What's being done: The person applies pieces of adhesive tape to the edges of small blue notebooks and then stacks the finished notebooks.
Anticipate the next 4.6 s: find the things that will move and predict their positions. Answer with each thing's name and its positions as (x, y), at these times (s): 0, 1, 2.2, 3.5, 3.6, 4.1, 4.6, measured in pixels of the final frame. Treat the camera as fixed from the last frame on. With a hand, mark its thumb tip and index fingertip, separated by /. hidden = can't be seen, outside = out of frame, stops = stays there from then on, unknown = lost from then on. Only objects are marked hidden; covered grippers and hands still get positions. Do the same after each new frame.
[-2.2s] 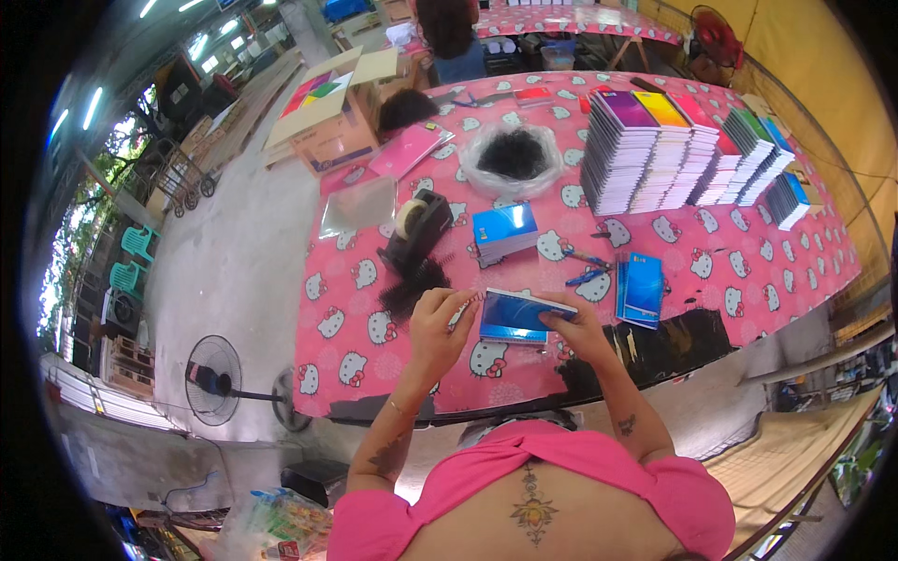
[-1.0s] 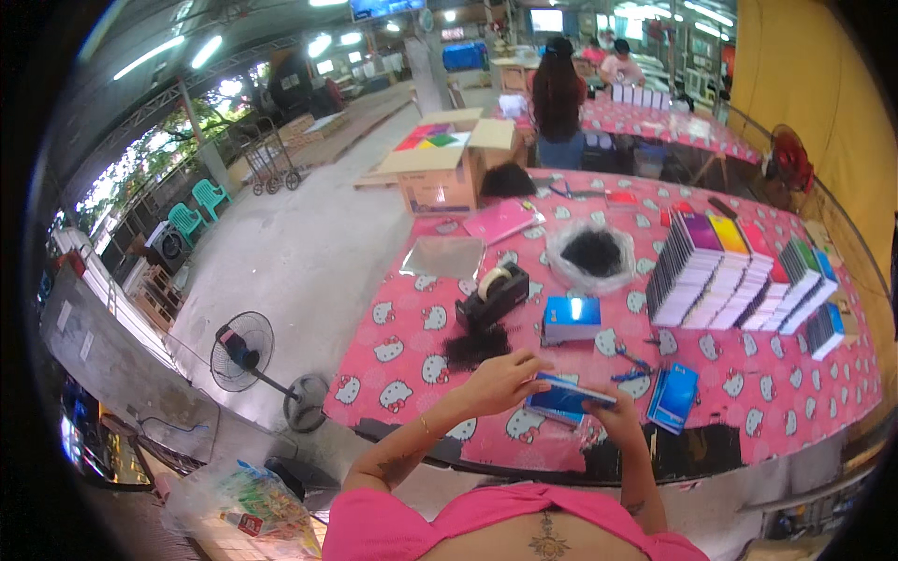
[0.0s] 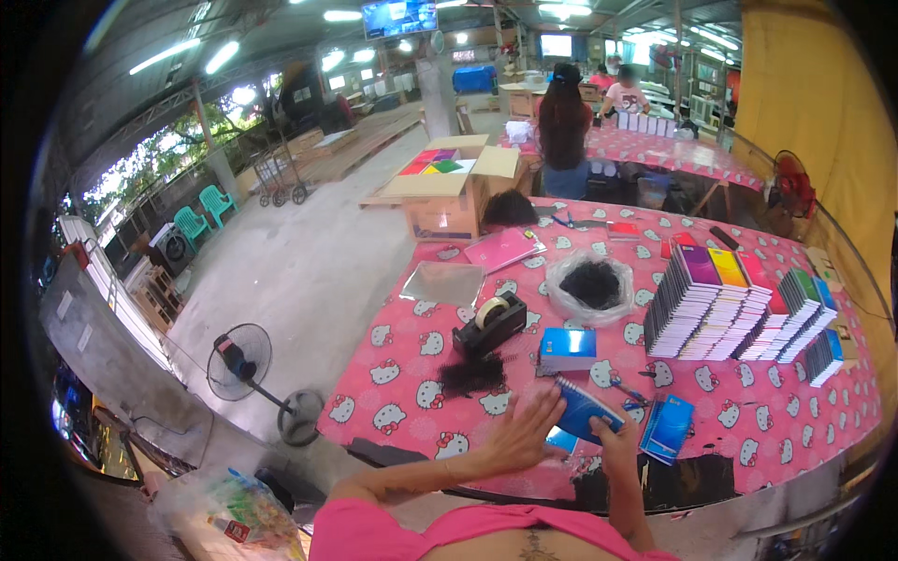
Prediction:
small blue notebook: (585, 414) (576, 410) (557, 395) (581, 438) (582, 444) (649, 422) (669, 425)
left hand: (563, 435)/(558, 388) (563, 433)/(557, 382) (585, 428)/(583, 370) (572, 436)/(587, 422) (574, 442)/(589, 429) (570, 431)/(580, 415) (533, 449)/(550, 439)
right hand: (587, 423)/(592, 404) (580, 417)/(581, 401) (572, 406)/(582, 371) (600, 439)/(603, 435) (596, 443)/(603, 439) (641, 444)/(646, 420) (591, 438)/(612, 408)

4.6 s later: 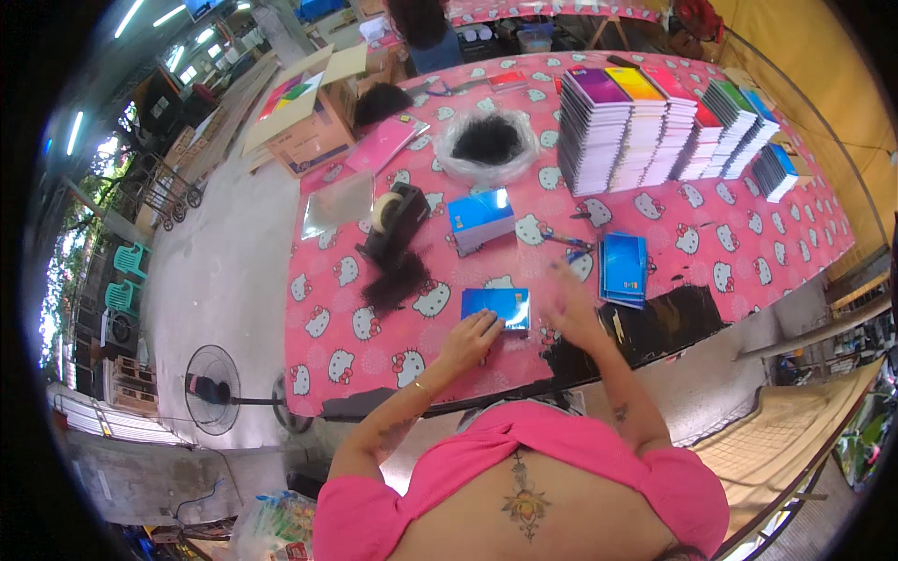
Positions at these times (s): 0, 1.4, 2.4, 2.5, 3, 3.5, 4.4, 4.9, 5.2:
small blue notebook: (497, 309) (505, 306) (496, 318) (495, 318) (494, 315) (500, 321) (506, 324) (499, 329) (484, 328)
black spiral binding coil: hidden hidden hidden hidden (419, 303) (434, 309) (449, 298) (451, 310) (435, 309)
left hand: (488, 337)/(500, 320) (490, 308)/(496, 290) (416, 299)/(407, 285) (417, 299)/(407, 285) (444, 308)/(441, 289) (451, 317)/(450, 307) (453, 300)/(453, 297) (458, 326)/(458, 306) (444, 324)/(441, 305)
right hand: (541, 306)/(551, 266) (524, 316)/(534, 284) (509, 316)/(505, 299) (509, 315)/(506, 297) (508, 313)/(502, 299) (517, 325)/(512, 308) (522, 336)/(520, 317) (515, 333)/(510, 313) (505, 331)/(497, 314)

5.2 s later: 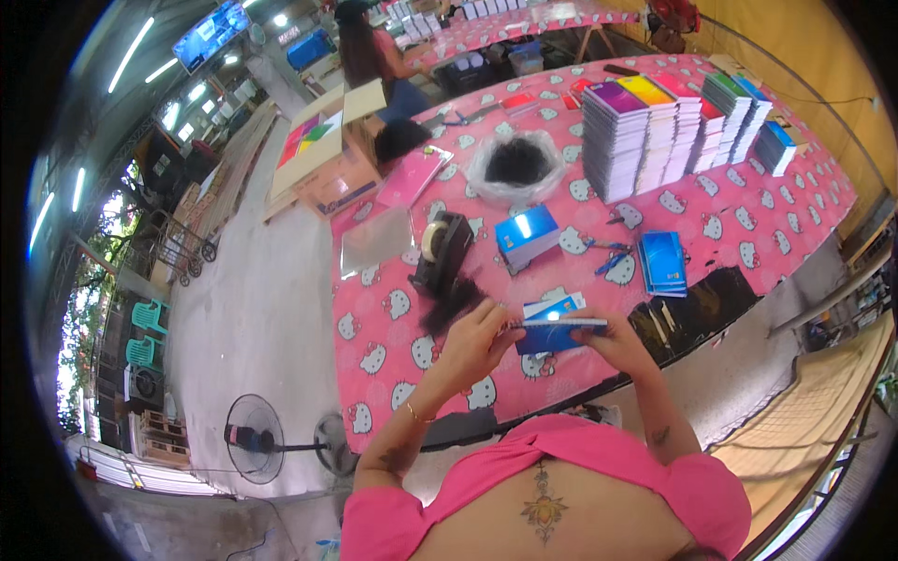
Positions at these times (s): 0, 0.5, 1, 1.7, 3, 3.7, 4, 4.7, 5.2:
small blue notebook: (557, 334) (558, 332) (571, 330) (564, 313) (609, 287) (619, 299) (629, 304) (618, 314) (596, 272)
black spiral binding coil: (511, 323) (504, 309) (544, 315) (557, 292) (618, 275) (636, 292) (646, 297) hidden hidden
left hand: (521, 336)/(516, 318) (547, 363)/(512, 314) (562, 331)/(515, 273) (595, 342)/(561, 285) (618, 287)/(610, 257) (624, 305)/(634, 289) (633, 310)/(645, 286) (617, 322)/(635, 296) (608, 287)/(605, 265)
right hand: (576, 334)/(566, 320) (569, 337)/(561, 316) (577, 335)/(566, 315) (582, 318)/(570, 296) (599, 296)/(608, 234) (652, 297)/(644, 286) (656, 306)/(651, 290) (643, 308)/(646, 299) (618, 304)/(625, 264)

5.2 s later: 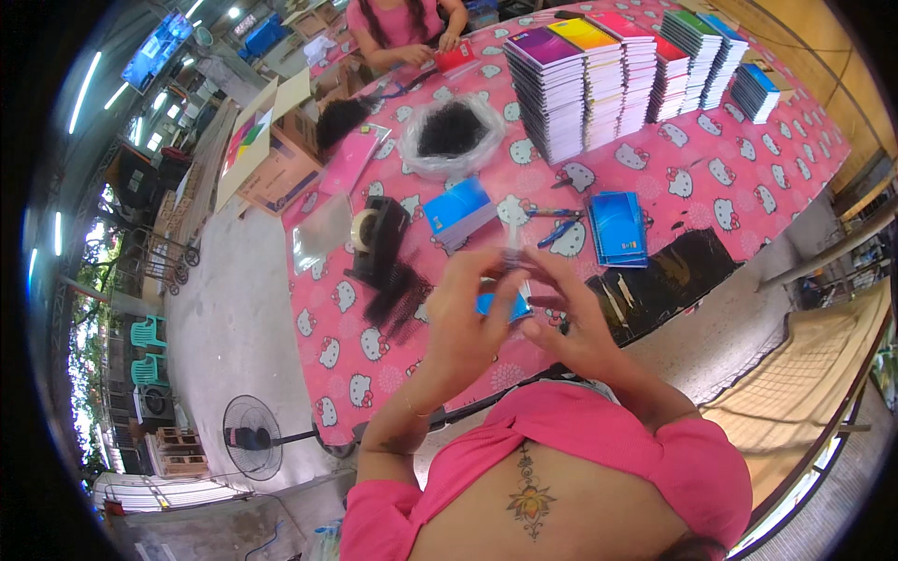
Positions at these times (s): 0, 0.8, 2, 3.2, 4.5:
small blue notebook: (511, 264) (617, 227) stops
small blue notebook: (501, 303) (495, 300) (498, 298) (501, 279) (501, 314)
black spiral binding coil: hidden hidden hidden (433, 276) (445, 310)
left hand: (518, 285)/(511, 259) (495, 333)/(502, 311) (478, 311)/(472, 284) (437, 293)/(432, 275) (458, 319)/(449, 295)
right hand: (532, 304)/(542, 254) (540, 278)/(534, 251) (508, 306)/(504, 286) (524, 283)/(514, 267) (532, 311)/(517, 294)

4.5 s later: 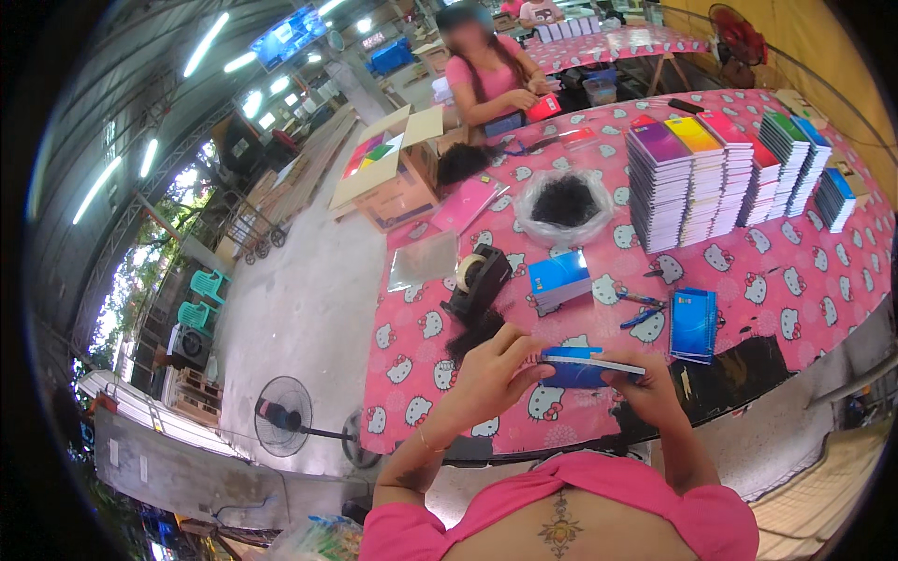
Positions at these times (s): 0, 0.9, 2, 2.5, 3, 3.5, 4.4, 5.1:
small blue notebook: (585, 370) (603, 355) (589, 365) (586, 353) (576, 349) stops
black spiral binding coil: (536, 358) (570, 327) (574, 346) (563, 328) (558, 326) (563, 332) stops
left hand: (544, 368)/(543, 346) (585, 353)/(541, 295) (578, 365)/(568, 332) (591, 394)/(561, 334) (605, 403)/(579, 333) (605, 393)/(573, 314) (605, 397)/(576, 321) (615, 419)/(598, 342)
right hand: (606, 377)/(598, 360) (611, 360)/(607, 337) (589, 369)/(583, 348) (598, 363)/(592, 340) (590, 363)/(583, 340) (588, 365)/(581, 341) (582, 368)/(576, 342) (594, 362)/(586, 337)

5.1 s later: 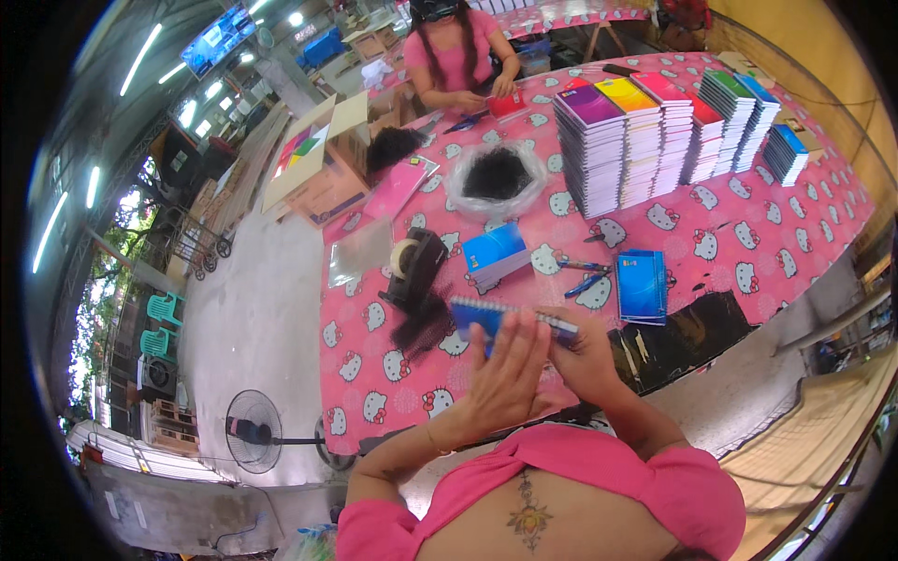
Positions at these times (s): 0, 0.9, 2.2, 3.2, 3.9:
small blue notebook: (511, 325) (517, 333) (535, 331) (543, 373) (537, 370)
black spiral binding coil: (498, 309) (534, 330) (546, 325) (556, 365) hidden
left hand: (567, 394)/(538, 315) (541, 339)/(538, 301) (536, 335)/(538, 318) (545, 378)/(554, 360) (538, 375)/(541, 360)
right hand: (536, 336)/(525, 311) (524, 351)/(517, 330) (553, 341)/(551, 305) (578, 369)/(571, 359) (562, 366)/(563, 357)

